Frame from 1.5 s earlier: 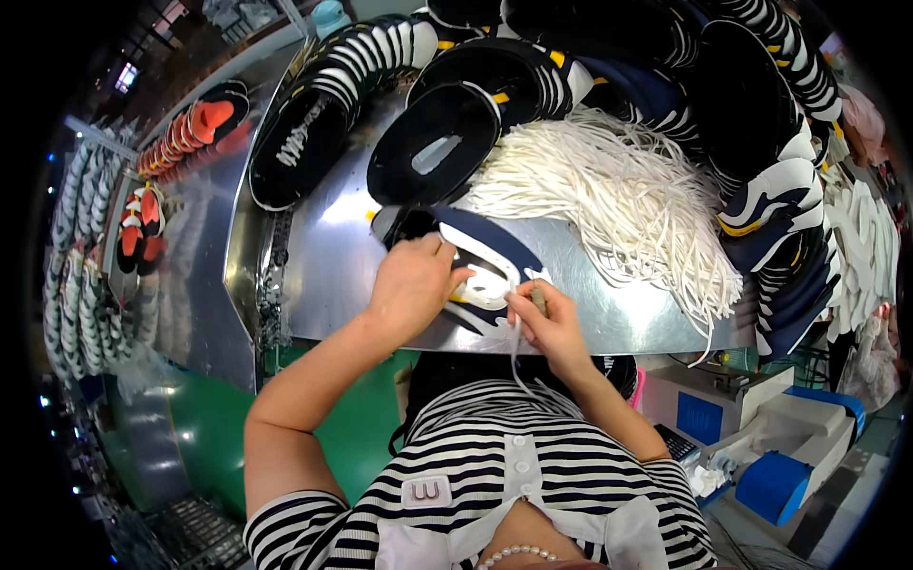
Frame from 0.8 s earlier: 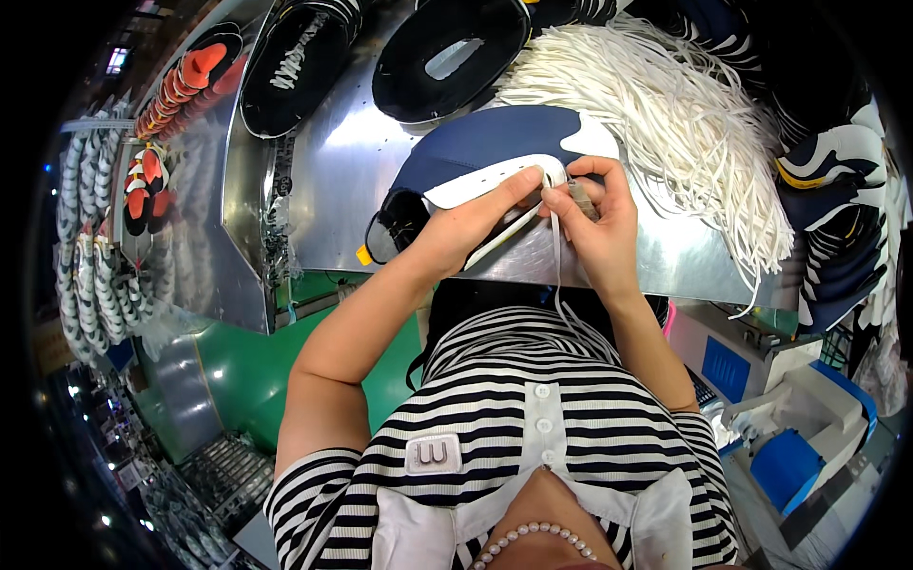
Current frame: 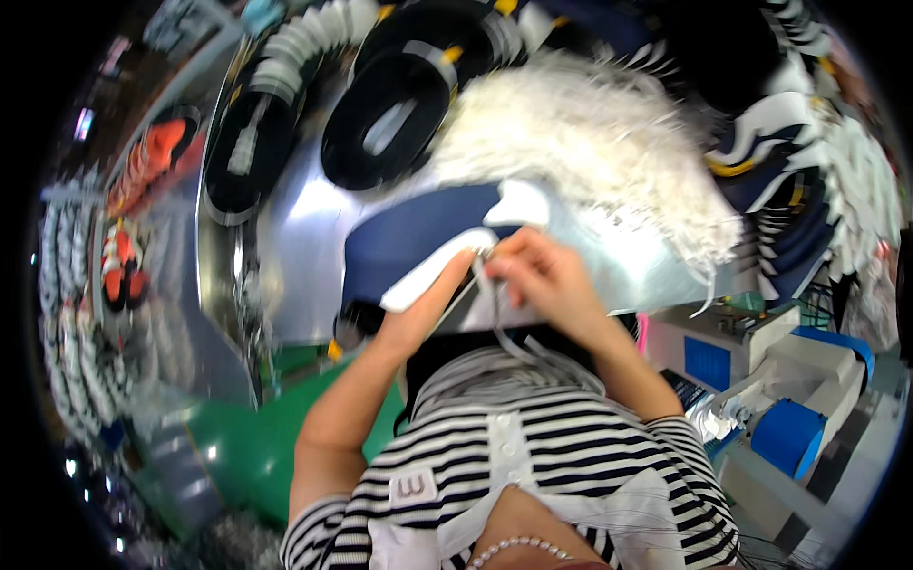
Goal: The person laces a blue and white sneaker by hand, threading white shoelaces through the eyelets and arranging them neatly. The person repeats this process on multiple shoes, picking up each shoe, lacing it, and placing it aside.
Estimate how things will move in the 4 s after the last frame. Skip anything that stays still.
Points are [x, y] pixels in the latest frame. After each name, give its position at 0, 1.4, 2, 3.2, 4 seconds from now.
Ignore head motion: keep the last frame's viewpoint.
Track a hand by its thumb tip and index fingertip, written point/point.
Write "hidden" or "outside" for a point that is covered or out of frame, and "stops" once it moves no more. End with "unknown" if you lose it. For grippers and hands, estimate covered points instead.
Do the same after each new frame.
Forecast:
navy and white sneaker upper: [442, 256] [426, 214] [431, 241] [439, 234] [425, 251]
white shoelace: [494, 299] [487, 244] [491, 243] [479, 215] [486, 303]
lacing hook tool: hidden [513, 275] [533, 222] hidden [548, 217]
left hand: [464, 257]/[472, 249] [452, 251]/[449, 233] [455, 260]/[446, 243] [481, 258]/[476, 240] [466, 267]/[468, 269]
right hand: [498, 263]/[495, 267] [484, 280]/[491, 287] [496, 231]/[497, 221] [497, 245]/[499, 236] [506, 230]/[529, 198]

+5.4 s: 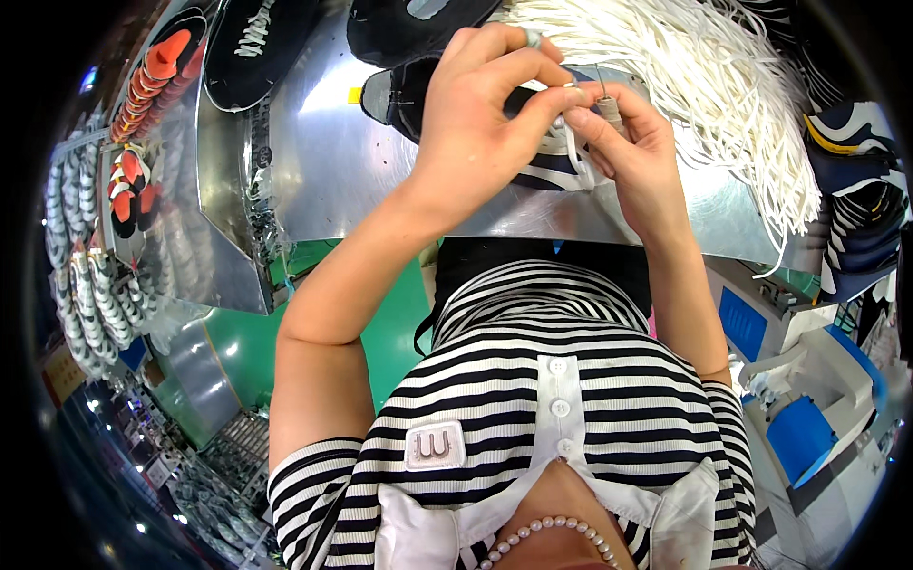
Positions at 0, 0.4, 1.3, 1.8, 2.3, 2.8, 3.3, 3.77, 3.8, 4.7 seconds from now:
navy and white sneaker upper: [514, 117] [498, 139] [497, 134] [500, 138] [503, 145] [497, 138] [498, 142] [487, 148] [488, 149] [501, 160]
white shoelace: [575, 147] [558, 154] [555, 170] [560, 165] [534, 143] [552, 137] [537, 143] [525, 175] [527, 177] [552, 193]
lacing hook tool: [609, 110] [590, 120] [576, 109] [567, 103] [579, 85] [573, 189] [572, 186] [548, 161] [550, 162] [583, 165]
left hand: [556, 96]/[549, 75] [551, 101]/[538, 137] [544, 143]/[548, 154] [543, 139]/[532, 131] [408, 196]/[397, 165] [521, 173]/[501, 149] [525, 188]/[510, 164] [532, 207]/[526, 197] [531, 207]/[525, 197] [537, 217]/[532, 208]
right hand: [579, 116]/[574, 105] [555, 127]/[571, 97] [553, 136]/[562, 131] [567, 109]/[567, 96] [576, 90]/[578, 75] [569, 192]/[570, 181] [555, 190]/[565, 174] [540, 173]/[530, 155] [541, 173]/[531, 155] [552, 175]/[557, 165]

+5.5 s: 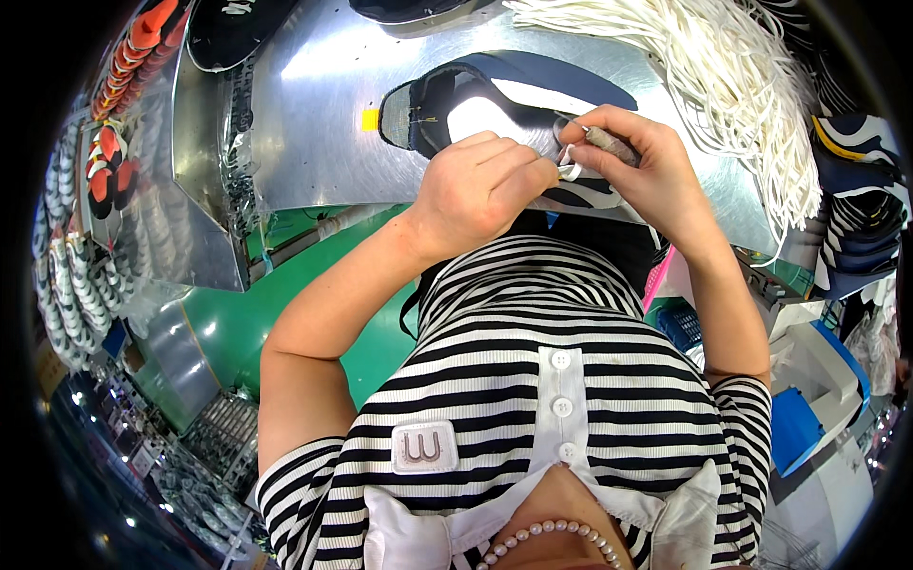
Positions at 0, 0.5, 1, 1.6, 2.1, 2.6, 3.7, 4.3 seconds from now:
navy and white sneaker upper: [514, 125] [505, 134] [513, 131] [515, 130] [537, 125] [516, 62] [516, 90] [516, 92]
white shoelace: [568, 161] [564, 151] [566, 152] [574, 140] [581, 137] [558, 60] [586, 100] [610, 86]
lacing hook tool: [608, 142] [587, 104] [606, 148] [618, 144] [673, 143] [652, 226] [645, 92] [660, 95]
left hand: [547, 183]/[546, 169] [545, 136]/[494, 74] [530, 129]/[503, 78] [528, 133]/[517, 82] [543, 173]/[535, 103] [551, 103]/[531, 83] [557, 132]/[547, 102] [556, 134]/[540, 108]
right hand: [574, 148]/[569, 130] [555, 105]/[548, 96] [584, 146]/[598, 128] [586, 140]/[603, 116] [636, 134]/[650, 123] [620, 216]/[611, 195] [611, 79]/[607, 71] [637, 96]/[628, 78]

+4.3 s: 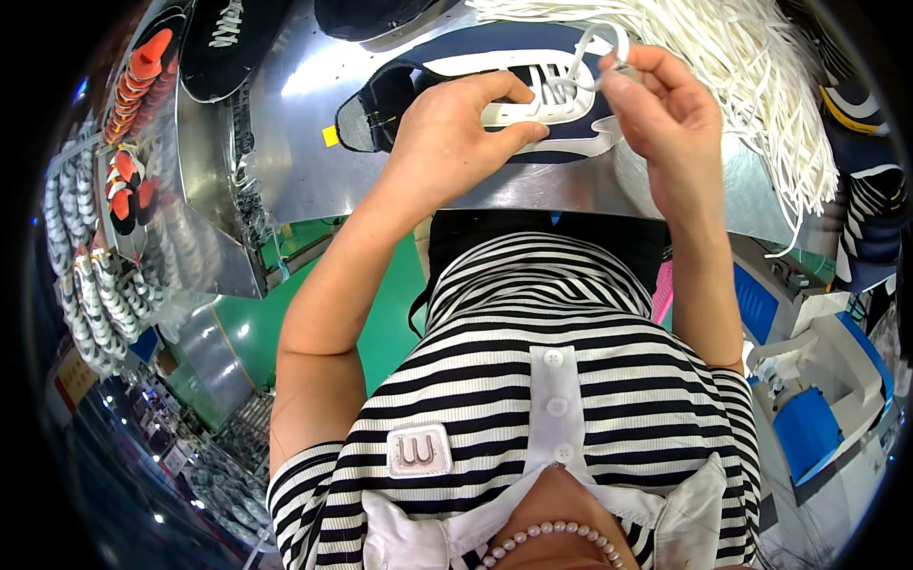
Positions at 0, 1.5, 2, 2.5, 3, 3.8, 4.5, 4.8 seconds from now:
navy and white sneaker upper: [488, 91] [491, 103] [473, 116] [493, 109] [464, 119] [463, 113] [475, 117] [476, 107]
white shoelace: [573, 74] [568, 104] [531, 154] [572, 118] [511, 126] [527, 119] [535, 126] [523, 105]
lacing hook tool: [631, 76] [595, 155] [537, 114] [566, 107] [608, 98] [584, 105] [611, 89] [634, 79]
left hand: [533, 130]/[515, 104] [531, 150]/[520, 136] [506, 155]/[506, 148] [524, 163]/[521, 138] [475, 86]/[455, 61] [504, 102]/[467, 69] [490, 116]/[467, 77] [496, 111]/[474, 65]
right hand: [602, 80]/[594, 62] [577, 150]/[594, 131] [544, 128]/[536, 108] [758, 2]/outside [548, 115]/[543, 112] [548, 98]/[556, 91] [571, 103]/[573, 82] [588, 85]/[589, 61]

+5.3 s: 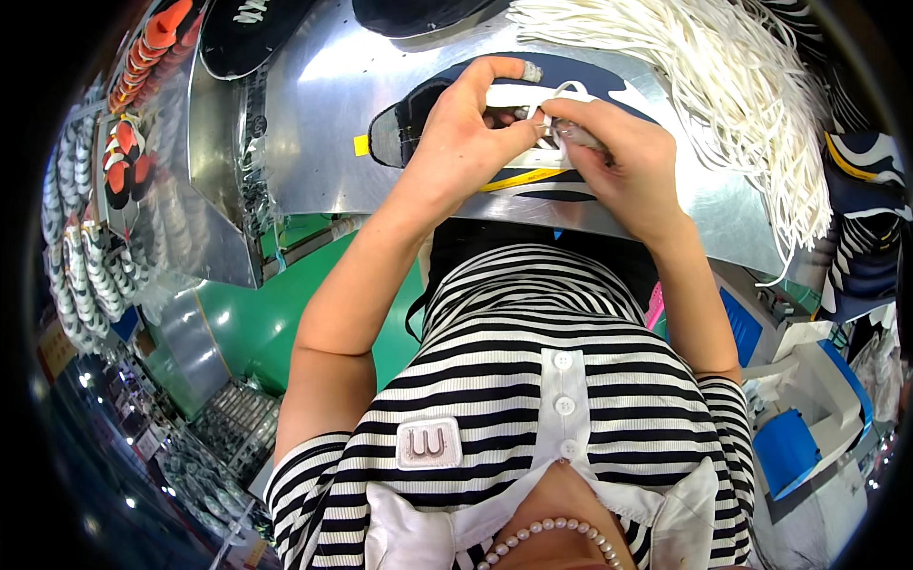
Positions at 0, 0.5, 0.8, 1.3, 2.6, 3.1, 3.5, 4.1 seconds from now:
navy and white sneaker upper: [514, 123] [528, 114] [523, 101] [520, 113] [523, 109] [524, 114] [518, 148] [514, 156]
white shoelace: [553, 117] [548, 127] [546, 110] [566, 123] [567, 97] [571, 108] [568, 146] [575, 153]
lacing hook tool: [578, 137] [572, 229] [567, 208] [596, 165] [603, 171] [588, 165] [620, 93] [632, 91]
left hand: [539, 125]/[525, 76] [538, 75]/[518, 54] [538, 62]/[515, 40] [526, 164]/[517, 124] [546, 144]/[518, 120] [547, 162]/[546, 134] [524, 204]/[512, 175] [495, 215]/[483, 185]
right hand: [564, 143]/[548, 116] [543, 211]/[531, 197] [539, 199]/[528, 182] [561, 161]/[565, 158] [584, 165]/[595, 161] [573, 156]/[584, 157] [612, 94]/[617, 83] [628, 103]/[630, 89]

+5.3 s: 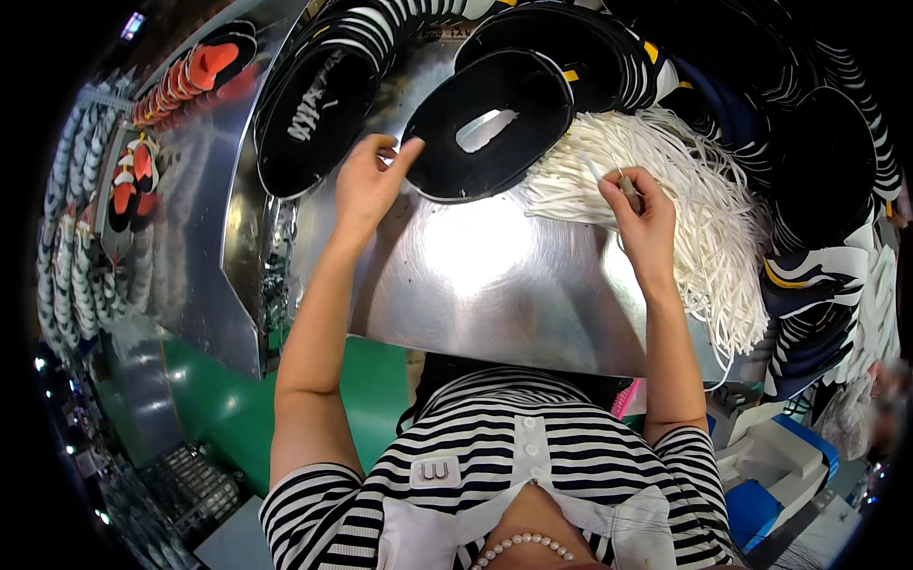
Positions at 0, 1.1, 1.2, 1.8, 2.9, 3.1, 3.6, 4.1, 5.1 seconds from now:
lacing hook tool: [631, 194] [557, 279] [559, 279] [559, 303] [604, 264] [608, 237] [558, 289] [575, 380] [615, 225]
navy and white sneaker upper: [485, 125] [451, 286] [450, 282] [479, 254] [475, 266] [476, 251] [477, 223] [489, 196] [491, 262]
white shoelace: [599, 178] [532, 313] [531, 313] [536, 326] [527, 347] [527, 329] [529, 274] [538, 295] [567, 256]
left hand: [409, 146]/[387, 140] [483, 252]/[467, 283] [486, 252]/[477, 282] [514, 264]/[519, 272] [511, 264]/[512, 270] [509, 283]/[502, 277] [507, 288]/[505, 271] [496, 286]/[491, 262] [553, 292]/[533, 278]
right hand: [605, 186]/[606, 181] [528, 277]/[523, 273] [529, 276]/[523, 272] [534, 297]/[532, 295] [570, 273]/[589, 232] [570, 240]/[583, 218] [524, 296]/[525, 296] [551, 388]/[563, 382] [582, 225]/[581, 213]

